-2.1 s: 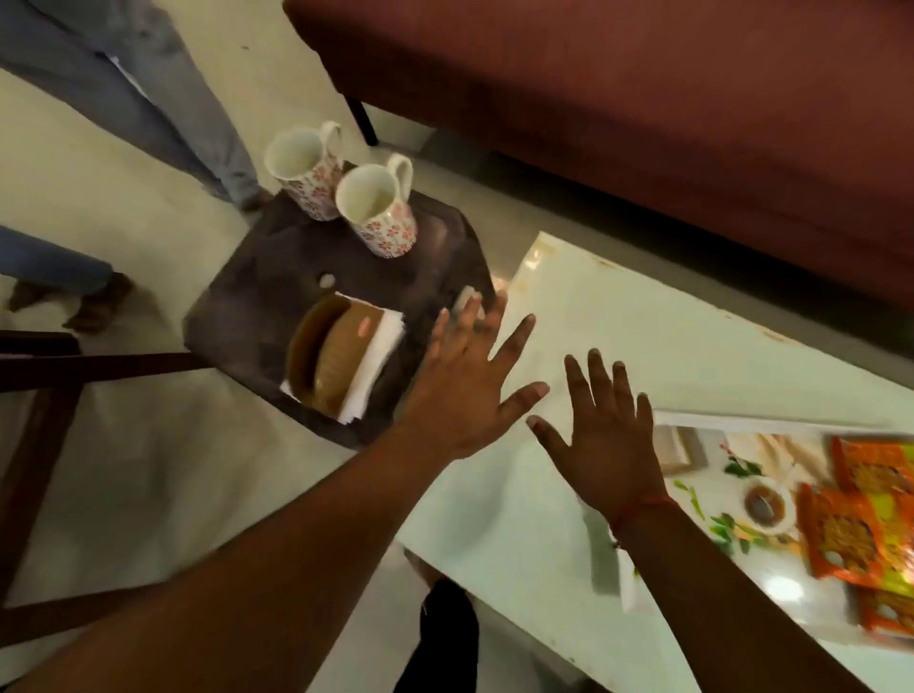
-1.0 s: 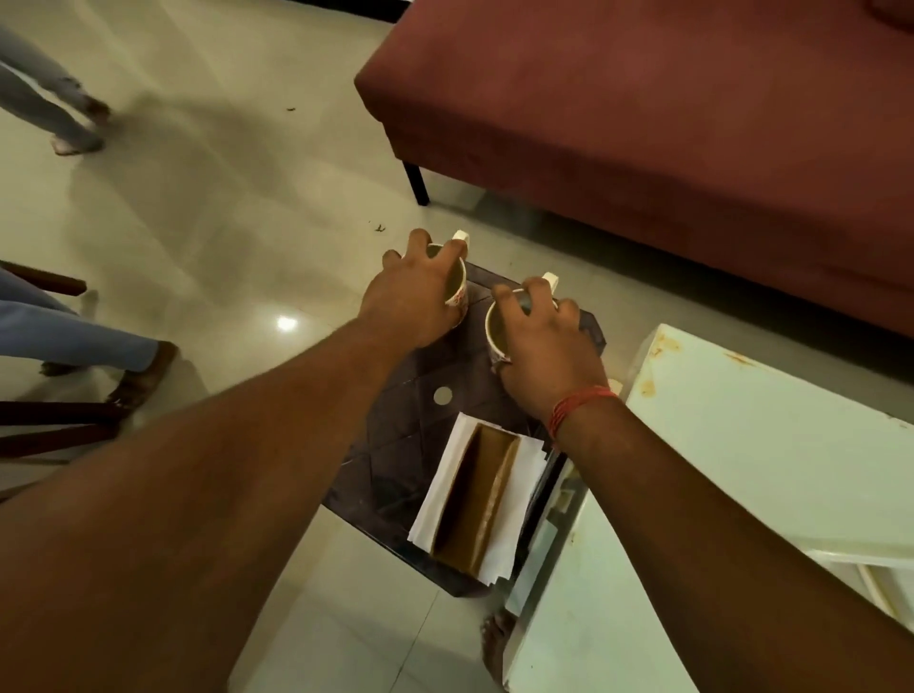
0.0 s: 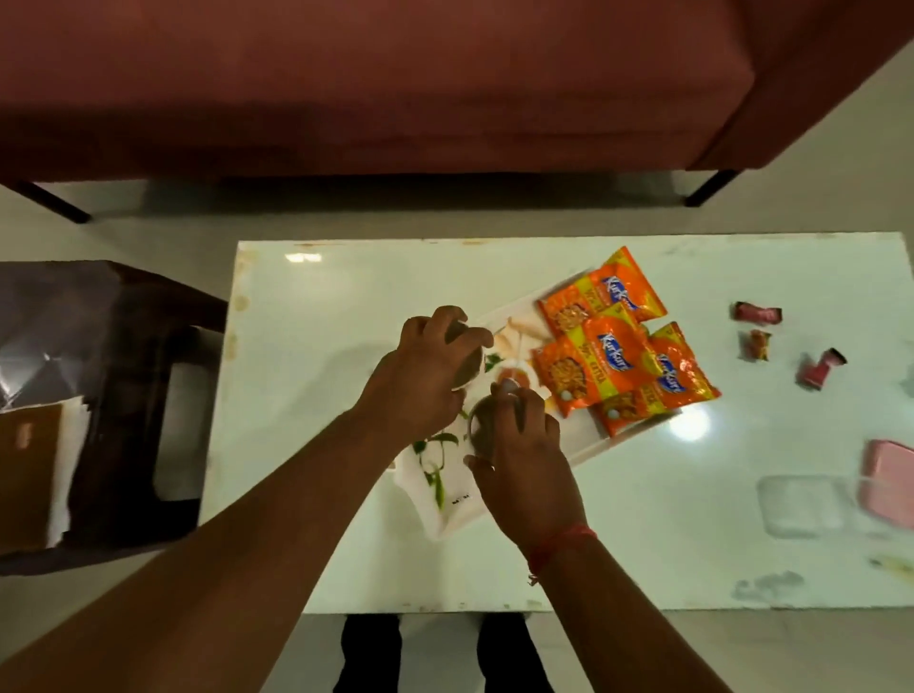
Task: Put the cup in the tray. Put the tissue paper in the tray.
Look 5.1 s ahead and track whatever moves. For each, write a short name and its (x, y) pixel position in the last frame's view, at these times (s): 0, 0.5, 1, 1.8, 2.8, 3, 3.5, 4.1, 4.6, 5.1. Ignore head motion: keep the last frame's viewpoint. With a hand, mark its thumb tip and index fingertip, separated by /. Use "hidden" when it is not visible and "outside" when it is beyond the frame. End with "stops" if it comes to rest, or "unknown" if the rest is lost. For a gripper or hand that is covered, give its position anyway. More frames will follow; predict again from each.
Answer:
white floral mug: (460, 357) (501, 363) (502, 361) (501, 353) stops
white floral mug: (493, 420) (512, 427) (510, 428) (540, 428) stops
brown wooden napkin holder: (29, 476) (29, 476) (29, 476) (29, 476) (23, 458) (44, 447) (329, 435) (439, 430) (437, 421) (442, 422)
left hand: (461, 393)/(486, 340) (496, 393)/(527, 345) (495, 392)/(528, 341) (401, 382)/(404, 330) outside outside (246, 420)/(293, 406) (386, 413)/(431, 404) (295, 438)/(326, 426) outside
right hand: (470, 457)/(497, 384) (502, 456)/(530, 389) (493, 453)/(531, 388) (402, 444)/(452, 380) outside outside (296, 454)/(276, 432) (416, 459)/(420, 417) (353, 456)/(380, 390) (74, 468)/(128, 429)

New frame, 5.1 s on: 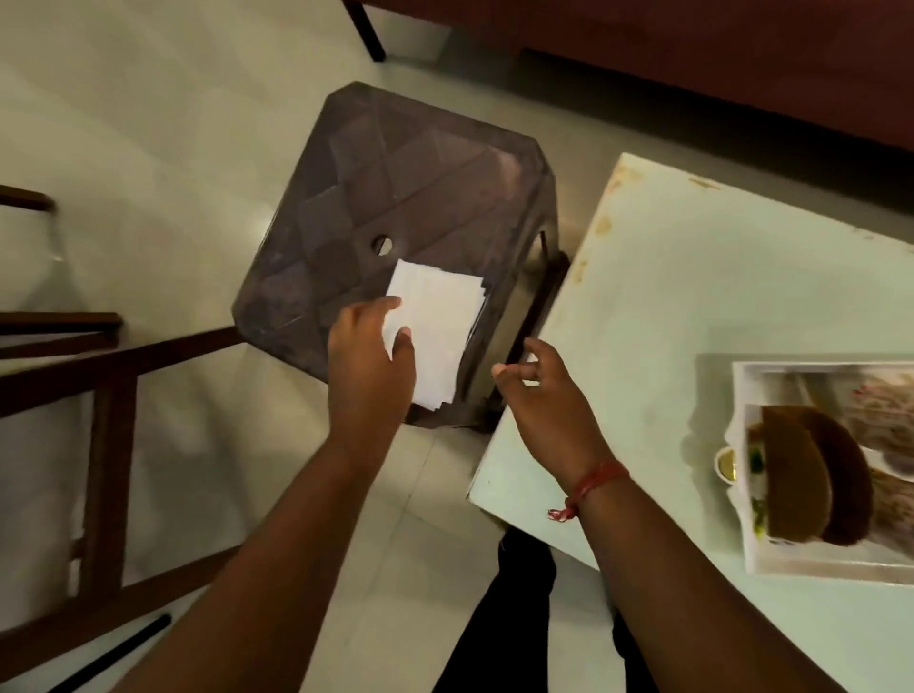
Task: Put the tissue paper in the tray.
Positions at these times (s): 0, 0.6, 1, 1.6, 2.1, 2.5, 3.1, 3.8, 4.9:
stack of white tissue paper: (433, 329) (436, 349) (516, 412) (786, 466) (896, 511) (830, 500) (831, 490) (835, 490) (818, 499)
left hand: (406, 327)/(390, 304) (426, 392)/(399, 371) (483, 410)/(504, 402) (771, 459)/(767, 426) (892, 467)/(888, 473) (854, 485)/(827, 448) (834, 443)/(823, 398) (847, 431)/(860, 417) (828, 432)/(822, 418)
right hand: (500, 362)/(525, 336) (453, 360)/(470, 354) (535, 418)/(522, 381) (849, 513)/(839, 459) outside/(913, 548) outside (864, 550)/(846, 535) (843, 547)/(835, 539) (842, 553)/(833, 542)

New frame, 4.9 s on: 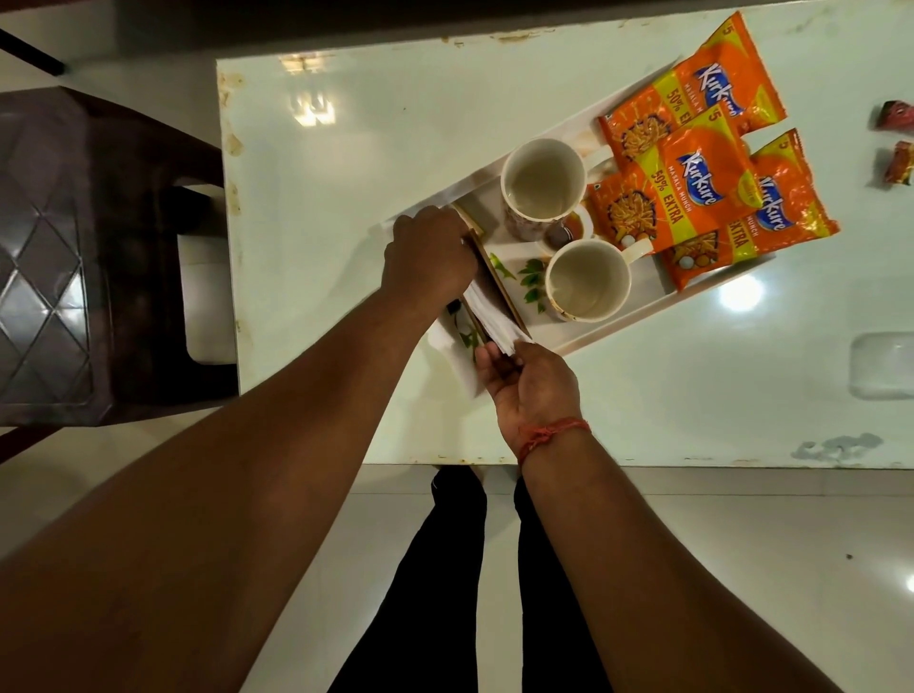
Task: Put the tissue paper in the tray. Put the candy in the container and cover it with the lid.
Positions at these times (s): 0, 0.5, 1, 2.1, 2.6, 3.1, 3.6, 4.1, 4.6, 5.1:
white floral mug: (543, 186) (543, 186) (543, 186) (537, 186) (571, 153) stops
white floral mug: (587, 280) (587, 280) (587, 280) (580, 281) (580, 261) stops
brown wooden napkin holder: (488, 286) (488, 286) (488, 286) (483, 289) (484, 246) (485, 232) (495, 219) stops
stack of white tissue paper: (486, 307) (481, 295) (477, 289) (478, 289) (483, 238) (484, 223) (490, 230) stops
white printed serving tray: (574, 231) (574, 231) (574, 231) (580, 227) (601, 217) stops
left hand: (457, 244)/(462, 234) (442, 228)/(435, 205) (414, 313)/(401, 297) (408, 270)/(420, 283) (413, 187)/(415, 217) (422, 174)/(418, 199) (496, 127)/(444, 94) (780, 187)/(735, 90) outside (905, 177)/(913, 169)
right hand: (509, 345)/(503, 338) (522, 354)/(535, 342) (584, 316)/(590, 295) (774, 27)/(715, 96) (855, 58)/(774, 125) (863, 71)/(774, 124) (780, 110)/(855, 75) (772, 209)/(836, 125) outside outside

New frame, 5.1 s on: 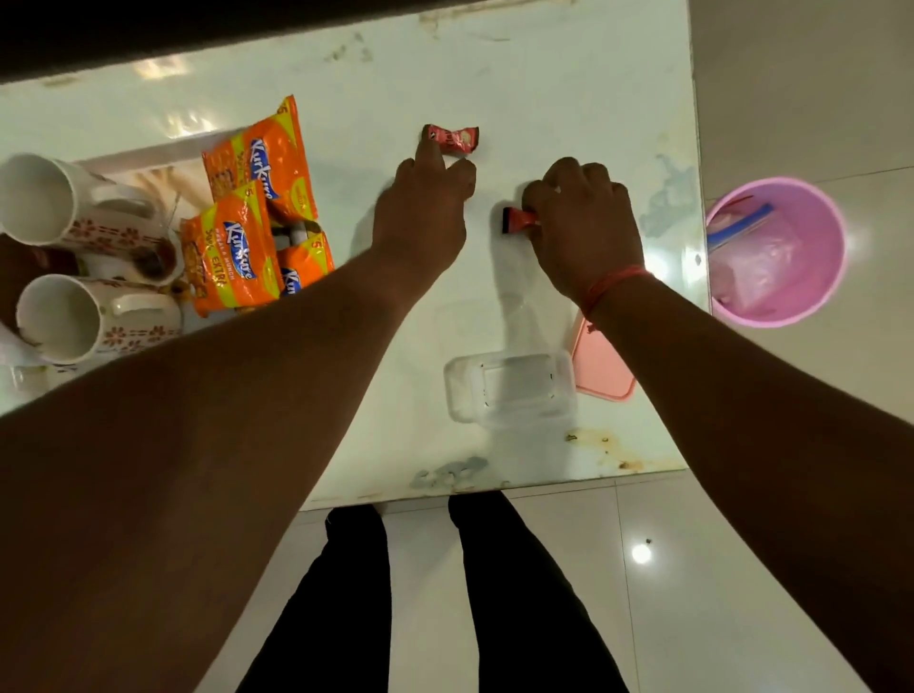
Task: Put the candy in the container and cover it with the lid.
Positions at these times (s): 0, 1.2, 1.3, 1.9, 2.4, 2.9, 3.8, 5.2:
red wrapped candy: (451, 139) (451, 139) (451, 139) (524, 251) (526, 393) (526, 393) hidden hidden
red wrapped candy: (520, 220) (536, 372) (536, 372) (536, 372) (536, 372) (536, 372) hidden hidden
pink container lid: (604, 360) (604, 360) (604, 360) (604, 360) (604, 360) (603, 296) (531, 383) (523, 387)
left hand: (443, 202)/(459, 192) (464, 256)/(439, 174) (460, 250)/(436, 167) (480, 281)/(450, 202) (503, 329)/(487, 251) (514, 317)/(499, 244) (528, 340)/(545, 335) (514, 355)/(545, 329)
right hand: (547, 222)/(542, 207) (487, 232)/(500, 177) (468, 194)/(467, 134) (530, 262)/(537, 240) (592, 363)/(625, 339) (583, 309)/(622, 275) (563, 421)/(567, 415) (543, 413)/(577, 386)

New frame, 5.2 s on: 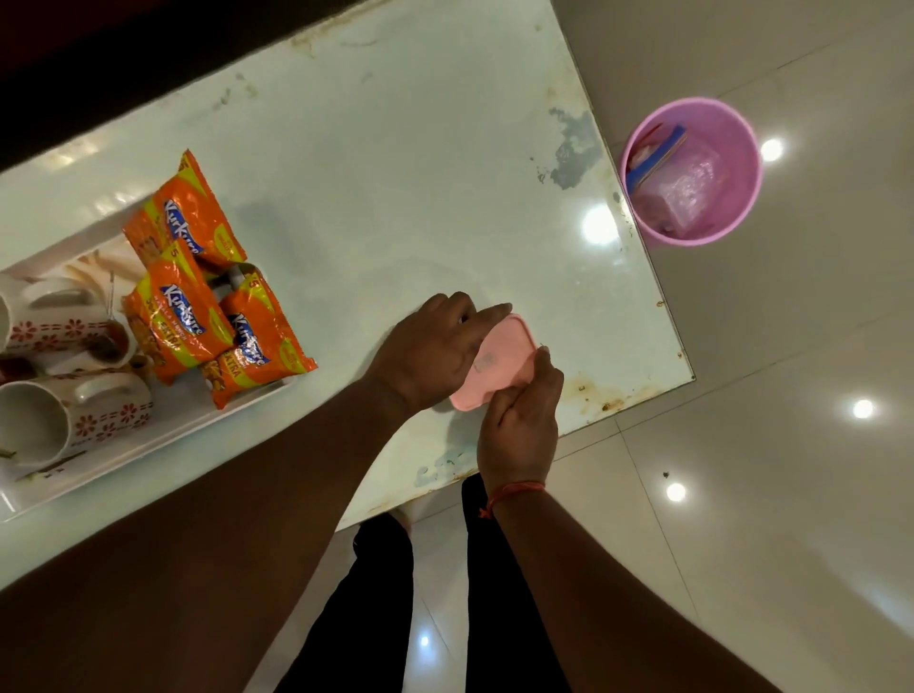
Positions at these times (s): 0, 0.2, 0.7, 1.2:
clear plastic container: (488, 366) (491, 363) (350, 246) (338, 244)
pink container lid: (491, 361) (485, 358) (317, 240) (305, 241)
left hand: (472, 333)/(495, 302) (461, 345)/(486, 305) (353, 285)/(317, 229) (349, 286)/(312, 225)
right hand: (512, 378)/(538, 345) (518, 374)/(537, 333) (404, 244)/(385, 200) (386, 238)/(365, 197)

